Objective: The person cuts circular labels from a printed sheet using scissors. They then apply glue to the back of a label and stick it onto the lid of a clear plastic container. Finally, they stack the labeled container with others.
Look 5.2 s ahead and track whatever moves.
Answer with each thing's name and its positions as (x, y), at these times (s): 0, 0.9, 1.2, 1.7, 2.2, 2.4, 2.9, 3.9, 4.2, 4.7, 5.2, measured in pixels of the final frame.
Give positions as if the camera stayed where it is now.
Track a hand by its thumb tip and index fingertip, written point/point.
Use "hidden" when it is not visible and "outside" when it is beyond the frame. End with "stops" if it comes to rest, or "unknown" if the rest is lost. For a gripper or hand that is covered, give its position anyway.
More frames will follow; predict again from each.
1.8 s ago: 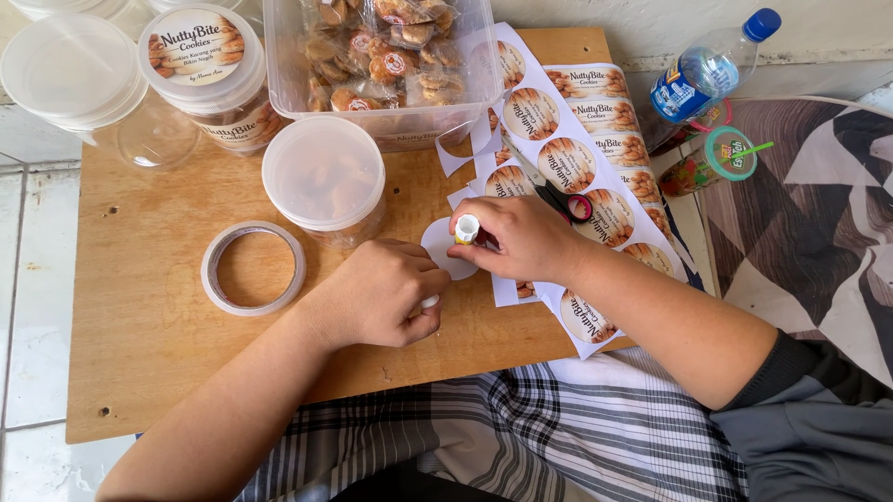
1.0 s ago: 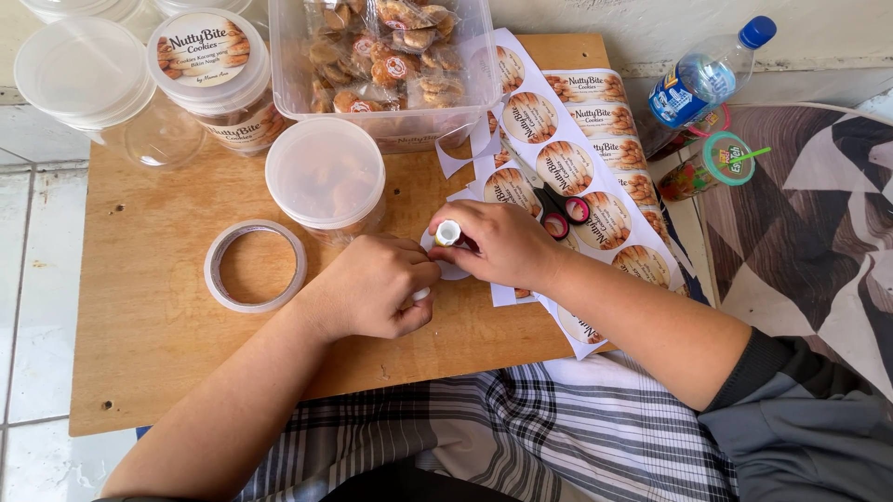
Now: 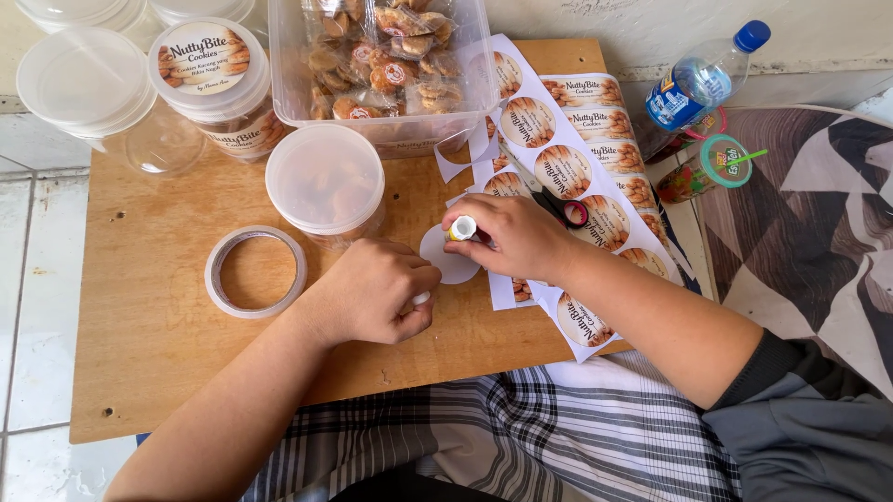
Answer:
yellow UHU glue stick: (462, 230) (465, 235) (478, 226) (503, 183) (479, 236) (477, 236) (490, 221) (462, 257) (486, 192) (521, 186) (483, 220)
small white glue stick cap: (420, 298) (421, 294) (422, 294) (430, 270) (425, 244) (429, 245) (428, 255) (423, 285) (423, 285) (442, 265) (435, 249)
left hand: (432, 307)/(407, 302) (431, 305)/(407, 300) (429, 302)/(406, 300) (441, 277)/(436, 269) (442, 263)/(426, 242) (445, 267)/(428, 240) (439, 270)/(429, 254) (434, 292)/(419, 288) (435, 287)/(428, 284) (451, 274)/(446, 255) (440, 248)/(445, 228)
right hand: (450, 245)/(449, 225) (456, 249)/(452, 233) (466, 241)/(463, 223) (504, 201)/(510, 177) (485, 248)/(480, 226) (480, 249)/(476, 228) (497, 228)/(488, 208) (482, 259)/(469, 263) (505, 198)/(495, 186) (539, 174)/(525, 160) (496, 205)/(492, 197)

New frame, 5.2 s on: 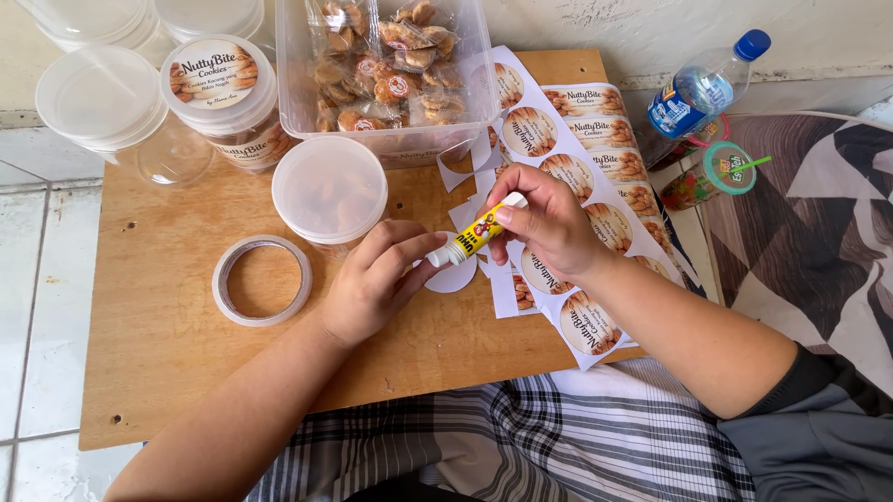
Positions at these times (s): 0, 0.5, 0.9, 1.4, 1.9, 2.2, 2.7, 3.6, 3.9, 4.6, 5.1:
yellow UHU glue stick: (484, 229) (476, 231) (469, 239) (469, 246) (471, 243) (474, 240) (465, 196) stops
small white glue stick cap: (437, 258) (436, 259) (427, 259) (429, 261) (433, 230) (435, 215) (438, 192) stops
round cut-out NuttyBite label: (451, 269) (451, 269) (451, 269) (451, 269) (451, 269) (451, 269) (451, 269) (451, 269) (451, 269) (446, 272) (431, 285)
left hand: (442, 257)/(446, 236) (441, 259)/(431, 251) (428, 264)/(428, 263) (428, 272)/(426, 278) (436, 269)/(422, 281) (431, 268)/(435, 269) (427, 250)/(458, 234) (433, 277)/(452, 250) (426, 298)/(433, 261) (427, 304)/(429, 247) (421, 300)/(422, 255)
right hand: (498, 214)/(494, 206) (488, 222)/(486, 210) (484, 238)/(481, 223) (485, 247)/(473, 232) (482, 245)/(471, 235) (483, 240)/(474, 231) (472, 230)/(463, 211) (473, 286)/(475, 226) (475, 295)/(477, 230) (463, 282)/(467, 230) (470, 264)/(465, 251)

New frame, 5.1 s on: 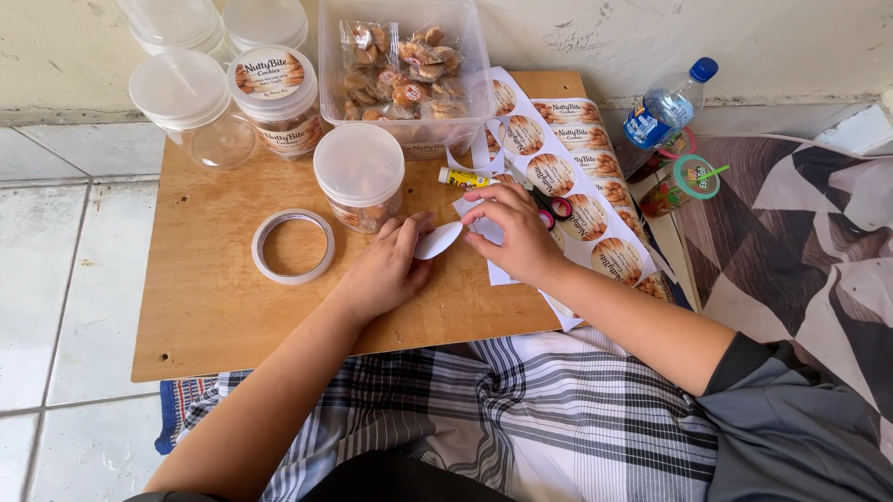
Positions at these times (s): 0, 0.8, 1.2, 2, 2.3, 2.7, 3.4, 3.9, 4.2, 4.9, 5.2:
round cut-out NuttyBite label: (440, 240) (463, 245) (459, 249) (468, 218) (485, 196) (515, 159) (443, 182) (432, 214) stops
clear lidded jar of cookies: (361, 177) (361, 177) (361, 177) (361, 177) (361, 177) (425, 208) (437, 240) stops
left hand: (428, 267)/(430, 227) (428, 247)/(420, 237) (432, 253)/(428, 248) (434, 258)/(429, 247) (359, 213)/(323, 172) (402, 237)/(353, 158) (406, 272)/(431, 184) stops
right hand: (470, 237)/(466, 225) (487, 250)/(495, 248) (483, 254)/(489, 251) (496, 221)/(498, 224) (513, 208)/(512, 209) (545, 168)/(545, 171) (457, 161)/(454, 158) (437, 197)/(441, 198) stops

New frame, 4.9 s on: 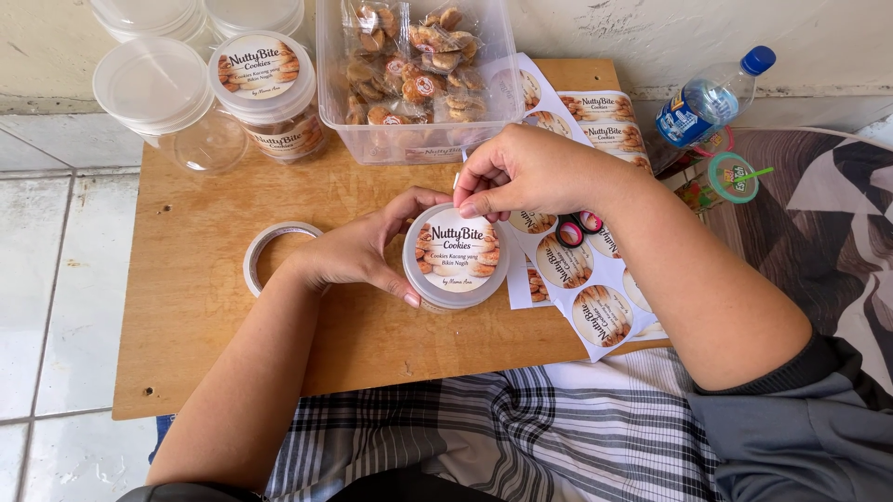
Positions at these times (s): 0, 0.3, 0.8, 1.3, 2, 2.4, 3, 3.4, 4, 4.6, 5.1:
left hand: (421, 310)/(453, 202) (420, 309)/(451, 204) (419, 310)/(453, 203) (422, 283)/(454, 200) (424, 279)/(453, 204) stops
right hand: (459, 215)/(463, 214) (459, 216)/(463, 215) (459, 217)/(465, 212) (463, 217)/(466, 213) (461, 219)/(464, 212) (461, 219)/(465, 213) (462, 219)/(463, 213) (461, 219)/(463, 212) (469, 222)/(469, 212) (482, 294)/(447, 254) (455, 317)/(441, 259)

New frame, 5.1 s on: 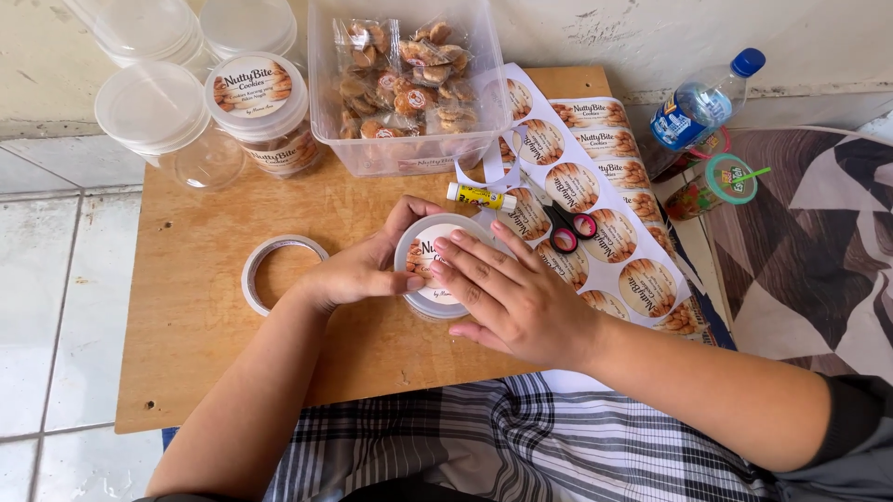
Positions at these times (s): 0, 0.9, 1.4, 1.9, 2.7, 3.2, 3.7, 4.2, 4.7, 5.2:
right hand: (447, 325)/(431, 267) (442, 318)/(423, 260) (443, 318)/(424, 260) (443, 320)/(422, 263) (448, 319)/(418, 257) (449, 322)/(428, 259) (444, 324)/(438, 289) (444, 327)/(459, 287) (446, 322)/(463, 260) (448, 322)/(463, 260)

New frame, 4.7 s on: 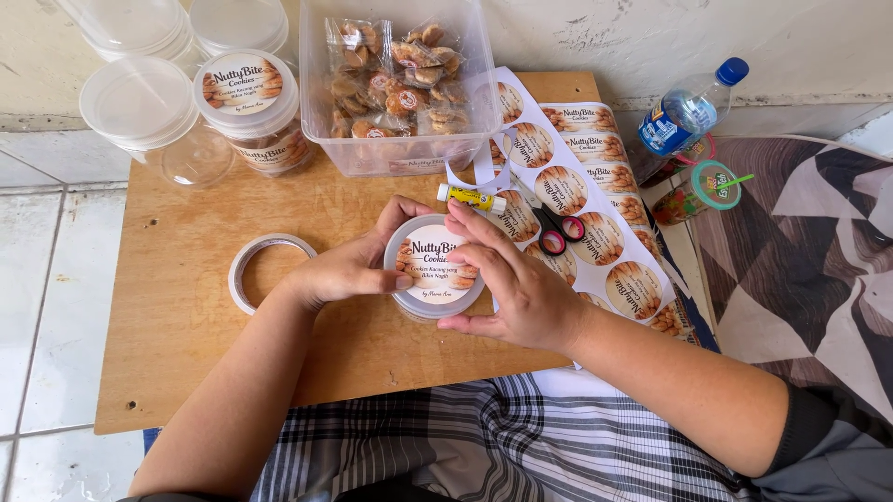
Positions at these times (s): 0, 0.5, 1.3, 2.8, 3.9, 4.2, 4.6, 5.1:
round cut-out NuttyBite label: (435, 264) (435, 264) (435, 264) (436, 264) (238, 68) outside outside outside
clear lidded jar of cookies: (434, 269) (434, 269) (434, 269) (435, 271) (248, 110) (201, 31) (218, 34) (213, 36)
left hand: (410, 290)/(433, 223) (409, 290)/(432, 223) (410, 291)/(433, 223) (411, 292)/(432, 221) (191, 201)/outside (218, 152)/(22, 105) (220, 139)/(36, 96) (202, 133)/(41, 93)
right hand: (435, 322)/(451, 260) (437, 322)/(451, 261) (440, 322)/(451, 289) (447, 328)/(470, 229) (252, 194)/(264, 24) (203, 106)/outside (229, 113)/outside (233, 118)/outside

